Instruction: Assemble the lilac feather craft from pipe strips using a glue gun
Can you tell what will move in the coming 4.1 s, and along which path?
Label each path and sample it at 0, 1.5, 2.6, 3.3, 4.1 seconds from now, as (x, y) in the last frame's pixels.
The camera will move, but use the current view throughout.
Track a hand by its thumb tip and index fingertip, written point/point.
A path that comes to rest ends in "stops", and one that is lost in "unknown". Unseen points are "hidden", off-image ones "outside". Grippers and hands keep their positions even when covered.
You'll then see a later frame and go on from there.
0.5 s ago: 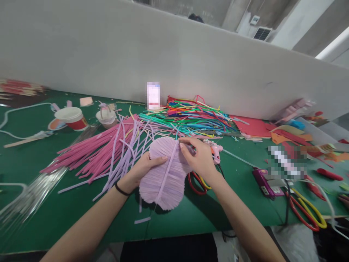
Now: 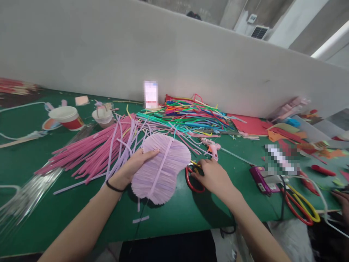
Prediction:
lilac pipe-cleaner feather: (161, 168) (162, 175) (164, 178) stops
red and yellow scissors: (194, 175) (221, 166) (202, 167) (201, 165) (203, 163)
left hand: (162, 152)/(164, 150) (163, 156)/(166, 152) (167, 158)/(168, 156) stops
right hand: (195, 174)/(199, 169) (204, 182)/(210, 172) (196, 175)/(202, 165) (195, 174)/(204, 162) (202, 165)/(207, 163)

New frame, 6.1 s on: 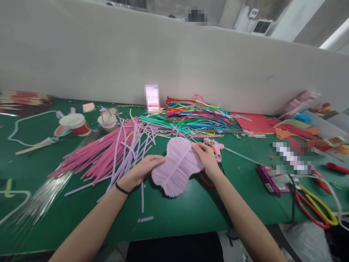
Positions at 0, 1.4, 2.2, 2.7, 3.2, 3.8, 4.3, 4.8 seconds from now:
lilac pipe-cleaner feather: (177, 167) (189, 151) (174, 161) (166, 157) (164, 157) (164, 156) (167, 164) (171, 160)
red and yellow scissors: (205, 178) (205, 178) (201, 169) (189, 163) (191, 169) stops
pink glue gun: (216, 148) (216, 148) (216, 148) (216, 148) (216, 146) (222, 136) (206, 133) (185, 153)
left hand: (169, 160)/(169, 164) (163, 153)/(171, 161) (167, 160)/(168, 153) (166, 163)/(167, 154) (164, 158)/(167, 152) (163, 157)/(166, 152) (166, 156)/(167, 156) (167, 152)/(168, 155)
right hand: (191, 144)/(192, 150) (212, 134)/(208, 133) (204, 178)/(204, 165) (185, 171)/(193, 157) (211, 149)/(222, 155) (220, 144)/(225, 145) (201, 143)/(208, 134) (187, 161)/(189, 150)

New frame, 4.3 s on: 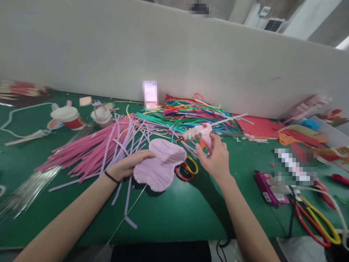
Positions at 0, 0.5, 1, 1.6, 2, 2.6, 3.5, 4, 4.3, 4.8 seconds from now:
pink glue gun: (200, 135) (176, 154) (173, 157) (173, 158) (174, 157) (176, 155) (181, 150) (184, 148) (185, 146) (188, 145)
right hand: (196, 146)/(204, 135) (180, 163)/(183, 152) (179, 165)/(181, 155) (180, 164)/(180, 155) (181, 163)/(181, 154) (185, 160)/(184, 152) (189, 156)/(189, 149) (190, 154)/(191, 148) (191, 153)/(192, 147) (193, 151)/(195, 146)

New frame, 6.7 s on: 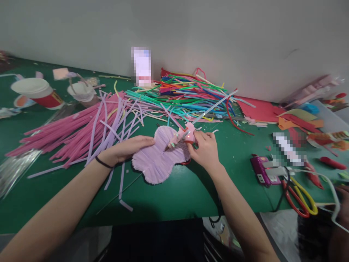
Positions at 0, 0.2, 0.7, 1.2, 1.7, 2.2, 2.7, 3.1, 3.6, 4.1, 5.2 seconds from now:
lilac pipe-cleaner feather: (160, 154) (160, 155) (161, 155) (162, 154) (163, 154) (163, 154) (164, 154) (164, 154) (164, 154) (165, 147) (158, 139)
pink glue gun: (183, 135) (183, 136) (186, 134) (191, 132) (194, 129) (198, 127) (201, 126) (203, 125) (203, 125) (217, 120) (207, 153)
left hand: (160, 142)/(164, 146) (160, 143)/(163, 147) (160, 143)/(164, 146) (160, 142)/(164, 145) (160, 142)/(163, 146) (160, 142)/(164, 145) (160, 143)/(163, 145) (160, 142)/(164, 144) (159, 142)/(164, 145) (158, 138)/(161, 140) (154, 135)/(158, 131)
right hand: (188, 142)/(189, 134) (188, 142)/(189, 135) (190, 140)/(192, 134) (195, 138)/(195, 133) (198, 136)/(199, 130) (202, 134)/(202, 128) (205, 134)/(205, 128) (207, 133)/(207, 126) (208, 132)/(207, 126) (209, 127)/(217, 125) (212, 158)/(217, 161)

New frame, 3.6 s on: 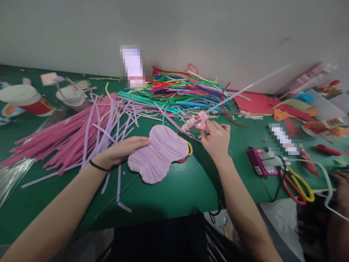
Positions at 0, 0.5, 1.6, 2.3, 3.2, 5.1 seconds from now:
lilac pipe-cleaner feather: (158, 154) (158, 147) (151, 139) (152, 147) (148, 153) (148, 153)
pink glue gun: (197, 122) (210, 116) (203, 147) (212, 137) (203, 132) (203, 132)
left hand: (154, 142)/(159, 145) (152, 139)/(156, 140) (149, 135)/(152, 131) (150, 137)/(152, 138) (125, 131)/(121, 137) unknown
right hand: (203, 129)/(202, 123) (204, 124)/(212, 121) (209, 154)/(214, 156) (210, 141)/(217, 148) (180, 144)/(190, 146) (143, 140)/(148, 151)

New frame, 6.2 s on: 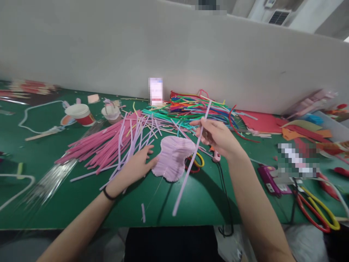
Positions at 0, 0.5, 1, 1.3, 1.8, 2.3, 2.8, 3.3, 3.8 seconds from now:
lilac pipe-cleaner feather: (173, 158) (172, 158) (162, 144) (164, 159) (162, 164) stops
single lilac pipe-cleaner strip: (193, 158) (226, 166) (219, 171) (212, 170) (183, 172) (179, 163) (181, 163) stops
left hand: (158, 158)/(153, 148) (172, 137)/(174, 138) (150, 133)/(148, 135) (146, 163)/(142, 167) (142, 168)/(147, 166) (138, 158)/(141, 159) (138, 159)/(140, 158) (140, 161)/(142, 160) (140, 161)/(141, 162)
right hand: (199, 117)/(192, 125) (218, 147)/(214, 151) (209, 157)/(207, 155) (203, 165)/(201, 165) (172, 175)/(167, 175) (170, 163)/(167, 162) (176, 164)/(172, 164) stops

